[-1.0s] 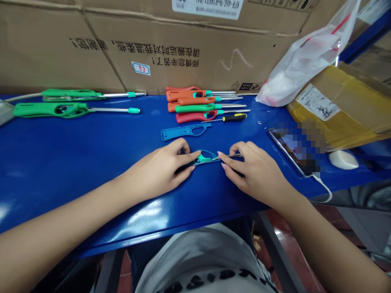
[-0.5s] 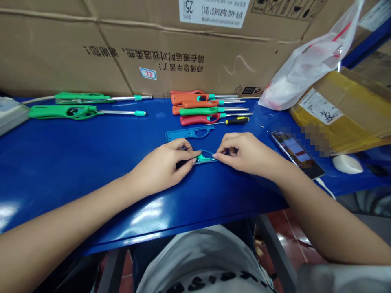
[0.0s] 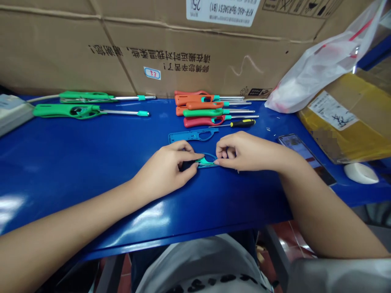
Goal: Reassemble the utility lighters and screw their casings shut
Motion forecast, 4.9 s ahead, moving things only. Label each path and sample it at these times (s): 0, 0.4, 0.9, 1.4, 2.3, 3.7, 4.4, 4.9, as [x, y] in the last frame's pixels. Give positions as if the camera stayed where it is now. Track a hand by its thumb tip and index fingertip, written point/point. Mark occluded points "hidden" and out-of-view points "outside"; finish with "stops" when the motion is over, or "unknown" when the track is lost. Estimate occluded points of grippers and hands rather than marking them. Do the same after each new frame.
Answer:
blue utility lighter body with teal trigger: [204, 163] [201, 163] [201, 163] [199, 163] [199, 164] stops
clear lighter fuel tank: hidden [182, 152] [174, 153] [175, 153] [170, 152] [189, 159] stops
left hand: [197, 165]/[207, 157] [181, 148]/[185, 142] [172, 148]/[174, 145] [177, 154]/[179, 150] [165, 153]/[177, 152] [184, 158]/[189, 158] [185, 158]/[190, 159] [187, 160]/[191, 161]
right hand: [218, 162]/[223, 163] [218, 154]/[216, 153] [222, 162]/[225, 161] [208, 166]/[204, 164] [206, 169]/[205, 169] [204, 164]/[203, 167] stops

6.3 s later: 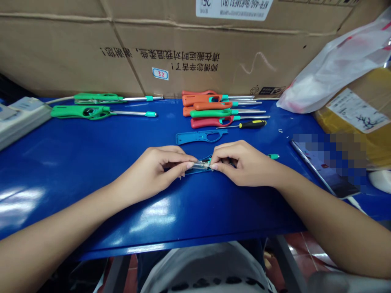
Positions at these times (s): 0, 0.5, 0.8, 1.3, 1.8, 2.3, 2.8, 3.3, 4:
clear lighter fuel tank: [197, 164] [193, 161] [195, 162] [196, 163] [196, 163] [194, 159] [194, 161] [194, 158] [194, 157]
left hand: [194, 166]/[202, 164] [192, 163]/[200, 158] [194, 163]/[199, 159] [194, 164]/[199, 159] [195, 166]/[201, 159] [193, 162]/[198, 156] [195, 163]/[199, 158] [194, 161]/[197, 154] [195, 160]/[196, 154]
right hand: [214, 167]/[214, 173] [212, 164]/[211, 168] [212, 164]/[212, 169] [212, 164]/[212, 169] [211, 164]/[211, 169] [208, 155]/[211, 165] [208, 158]/[210, 166] [212, 162]/[210, 164] [208, 159]/[208, 164]

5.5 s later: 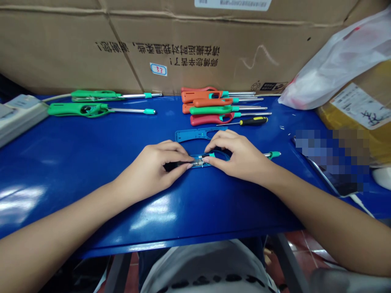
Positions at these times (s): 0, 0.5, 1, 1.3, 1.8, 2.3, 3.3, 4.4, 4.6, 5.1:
left hand: [192, 165]/[199, 162] [193, 166]/[200, 163] [189, 166]/[195, 164] [190, 165]/[193, 165] [188, 164]/[191, 163] [193, 171]/[208, 164] stops
right hand: [206, 158]/[206, 156] [205, 158]/[207, 156] [210, 155]/[209, 153] [209, 155]/[209, 153] [214, 152]/[215, 149] [219, 161]/[222, 158] [219, 159]/[218, 164] [224, 158]/[221, 165] stops

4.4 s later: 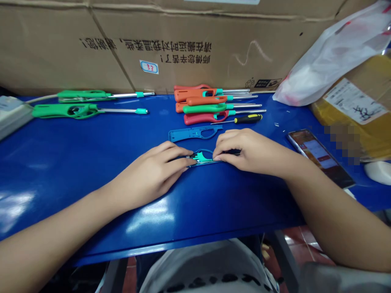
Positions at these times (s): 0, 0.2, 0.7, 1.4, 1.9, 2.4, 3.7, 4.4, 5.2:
left hand: [186, 170]/[198, 163] [185, 170]/[200, 163] [185, 170]/[200, 164] [185, 171]/[200, 163] [184, 171]/[199, 166] [185, 171]/[198, 165] [186, 172]/[199, 164] [186, 167]/[192, 151] [174, 169]/[176, 161]
right hand: [219, 158]/[216, 164] [218, 158]/[215, 165] [219, 158]/[216, 165] [210, 163]/[213, 164] [214, 160]/[210, 167] [212, 161]/[212, 167] [223, 152]/[219, 155] [222, 157]/[221, 156] [208, 165]/[210, 161]

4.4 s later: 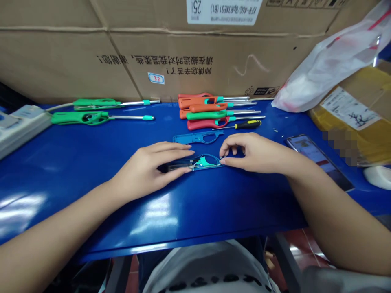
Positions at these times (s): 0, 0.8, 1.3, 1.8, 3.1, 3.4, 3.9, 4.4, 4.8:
blue lighter casing cover: [197, 138] [197, 138] [197, 138] [197, 138] [193, 157] [194, 161] stops
left hand: [189, 169]/[195, 154] [177, 172]/[179, 164] [183, 171]/[183, 166] [180, 160]/[183, 151] [182, 169]/[186, 156] [182, 170]/[186, 161] [182, 173]/[187, 160] [181, 174]/[186, 163] [180, 172]/[187, 160]
right hand: [222, 160]/[222, 160] [210, 167]/[211, 164] [211, 167]/[213, 164] [209, 151]/[213, 157] [209, 165]/[202, 151] [207, 169]/[203, 157] [209, 168]/[203, 157] stops

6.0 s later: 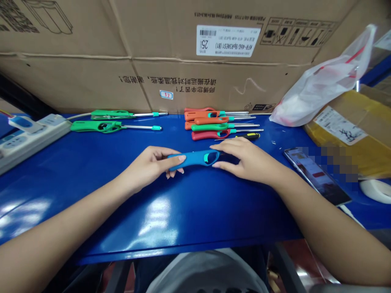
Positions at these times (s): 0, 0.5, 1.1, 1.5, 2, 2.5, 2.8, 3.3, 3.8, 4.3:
blue utility lighter body with teal trigger: [200, 158] [200, 157] [201, 155] [196, 161] [188, 150] [196, 160] [197, 164] [199, 162] [200, 154] [203, 161]
blue lighter casing cover: [195, 158] [196, 155] [198, 154] [192, 159] [182, 151] [190, 159] [191, 162] [194, 160] [195, 152] [199, 159]
left hand: [189, 159]/[188, 166] [193, 164]/[192, 152] [191, 161]/[190, 151] [193, 167]/[191, 163] [179, 151]/[177, 163] [189, 166]/[188, 167] [192, 170]/[193, 167] [185, 168]/[197, 156] [186, 152]/[187, 147] [193, 167]/[196, 153]
right hand: [214, 166]/[209, 152] [213, 162]/[203, 151] [215, 159]/[213, 158] [212, 163]/[210, 155] [243, 146]/[237, 145] [221, 163]/[213, 162] [222, 165]/[215, 169] [215, 162]/[212, 159] [216, 157]/[213, 155] [209, 166]/[206, 161]

